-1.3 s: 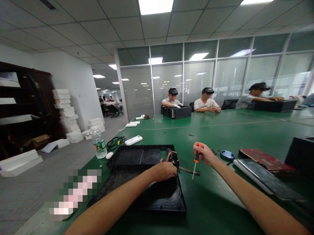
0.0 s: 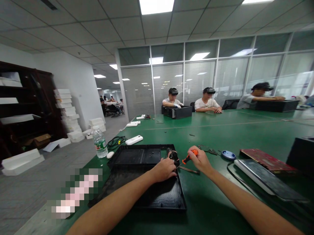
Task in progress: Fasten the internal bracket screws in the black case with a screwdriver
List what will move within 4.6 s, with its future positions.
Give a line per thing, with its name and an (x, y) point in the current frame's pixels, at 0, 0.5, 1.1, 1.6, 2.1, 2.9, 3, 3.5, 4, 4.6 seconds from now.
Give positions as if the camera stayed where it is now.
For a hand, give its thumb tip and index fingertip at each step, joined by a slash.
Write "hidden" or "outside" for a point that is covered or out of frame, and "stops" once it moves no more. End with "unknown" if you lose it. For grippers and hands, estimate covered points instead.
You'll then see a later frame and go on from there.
orange and black screwdriver: (184, 161) (183, 162) (182, 162) (178, 161) (180, 161) (183, 164) (182, 164) (183, 164) (184, 165) (193, 150)
right hand: (189, 152)/(189, 155) (185, 154)/(186, 156) (185, 153)/(186, 155) (179, 151)/(181, 152) (179, 155)/(182, 154) (184, 160)/(187, 159) (184, 161)/(186, 157) (184, 162)/(187, 159) (183, 162)/(190, 161) (204, 142)/(202, 147)

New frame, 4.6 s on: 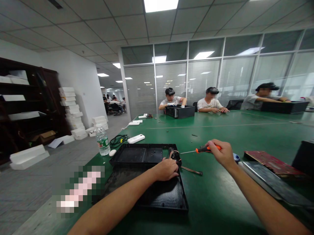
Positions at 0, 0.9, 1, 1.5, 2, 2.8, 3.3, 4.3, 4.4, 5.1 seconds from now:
orange and black screwdriver: (198, 150) (179, 218) (181, 222) (189, 217) (186, 191) (182, 164) (183, 161) (186, 158) (187, 159) (188, 161)
black case panel with ribbon cable: (146, 155) (146, 155) (147, 156) (147, 148) (145, 176) (145, 188) stops
black case panel with gold connector: (149, 189) (142, 188) (143, 189) (147, 186) (150, 172) (154, 156) stops
left hand: (179, 176)/(176, 172) (146, 161)/(147, 164) (147, 162)/(147, 164) (153, 161)/(150, 159) (146, 206)/(143, 200) (141, 167)/(137, 163) (139, 166)/(140, 162) (159, 163)/(160, 165) (168, 164)/(169, 165) (176, 169)/(180, 171)
right hand: (209, 142)/(207, 148) (183, 214)/(180, 212) (182, 218)/(181, 216) (186, 207)/(190, 210) unknown

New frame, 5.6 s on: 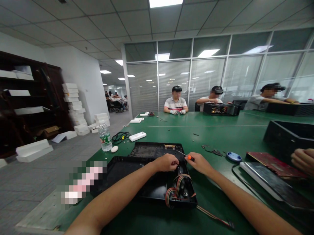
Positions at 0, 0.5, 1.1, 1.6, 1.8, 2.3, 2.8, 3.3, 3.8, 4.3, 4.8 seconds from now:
orange and black screwdriver: (189, 157) (190, 158) (187, 154) (189, 150) (187, 151) (189, 156) (186, 157) (185, 157) (186, 157) (184, 160) (182, 163)
right hand: (186, 159)/(189, 162) (187, 159)/(190, 163) (191, 159)/(188, 156) (197, 149)/(196, 148) (196, 147)/(195, 145) (199, 146)/(195, 144) (194, 149)/(190, 145) (191, 150)/(186, 146) (192, 149)/(187, 144) (184, 155)/(189, 156) (184, 160)/(188, 159)

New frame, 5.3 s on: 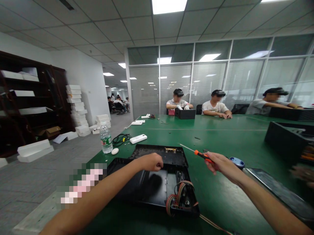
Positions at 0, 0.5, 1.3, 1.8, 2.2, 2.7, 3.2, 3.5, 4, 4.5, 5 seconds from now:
orange and black screwdriver: (197, 153) (183, 182) (188, 225) (178, 182) (203, 161) (190, 175) (193, 172) (196, 165) (200, 158) (199, 159) (197, 160)
black case panel with ribbon cable: (149, 186) (149, 186) (149, 189) (151, 167) (152, 153) (153, 154) (152, 154) stops
black case panel with gold connector: (159, 153) (160, 155) (159, 152) (154, 161) (152, 184) (152, 187) (151, 188) (155, 191) stops
left hand: (159, 169)/(162, 171) (153, 161)/(150, 163) (154, 162)/(154, 160) (143, 177)/(142, 177) (140, 206)/(139, 204) (148, 171)/(149, 161) (145, 169)/(147, 166) (167, 174)/(172, 172) (179, 178)/(175, 178) (178, 181)/(176, 180) (178, 182)/(176, 182)
right hand: (207, 154)/(203, 162) (186, 191)/(187, 190) (190, 213)/(191, 214) (187, 170)/(185, 168) (202, 158)/(200, 160) (181, 169)/(179, 161) (182, 166)/(180, 160) (189, 160)/(186, 155) (192, 160)/(190, 155) (192, 160)/(189, 157) (192, 162)/(189, 161)

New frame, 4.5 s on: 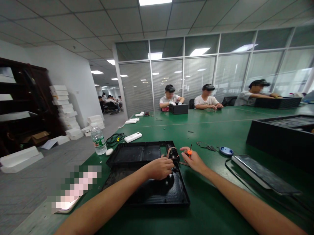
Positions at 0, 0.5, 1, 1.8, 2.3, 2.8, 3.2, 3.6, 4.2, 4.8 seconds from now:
orange and black screwdriver: (189, 152) (187, 153) (184, 149) (185, 150) (186, 152) (186, 152) (185, 148) (187, 149) (182, 160) (184, 158)
left hand: (170, 175)/(168, 174) (170, 176)/(168, 176) (170, 176)/(168, 177) (174, 167)/(176, 169) (178, 171)/(177, 171) (177, 172)/(175, 172) (176, 172)/(176, 173) (176, 171)/(176, 172) (174, 171)/(178, 165) (175, 171)/(178, 166)
right hand: (183, 154)/(180, 151) (182, 155)/(180, 154) (183, 155)/(183, 150) (184, 156)/(182, 151) (184, 156)/(182, 154) (184, 156)/(182, 156) (185, 155)/(184, 151) (194, 145)/(194, 146) (186, 153)/(187, 153) (187, 151)/(187, 152)

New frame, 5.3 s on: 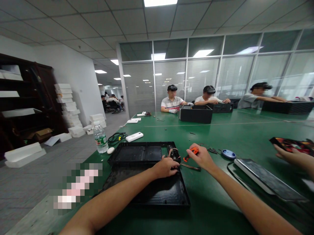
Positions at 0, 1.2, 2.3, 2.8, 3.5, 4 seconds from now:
orange and black screwdriver: (186, 159) (183, 158) (183, 159) (184, 160) (186, 160) (202, 131)
right hand: (188, 151)/(191, 154) (184, 155)/(184, 152) (185, 154)/(186, 153) (187, 155)/(188, 154) (189, 155)/(191, 155) (212, 133)/(208, 136)

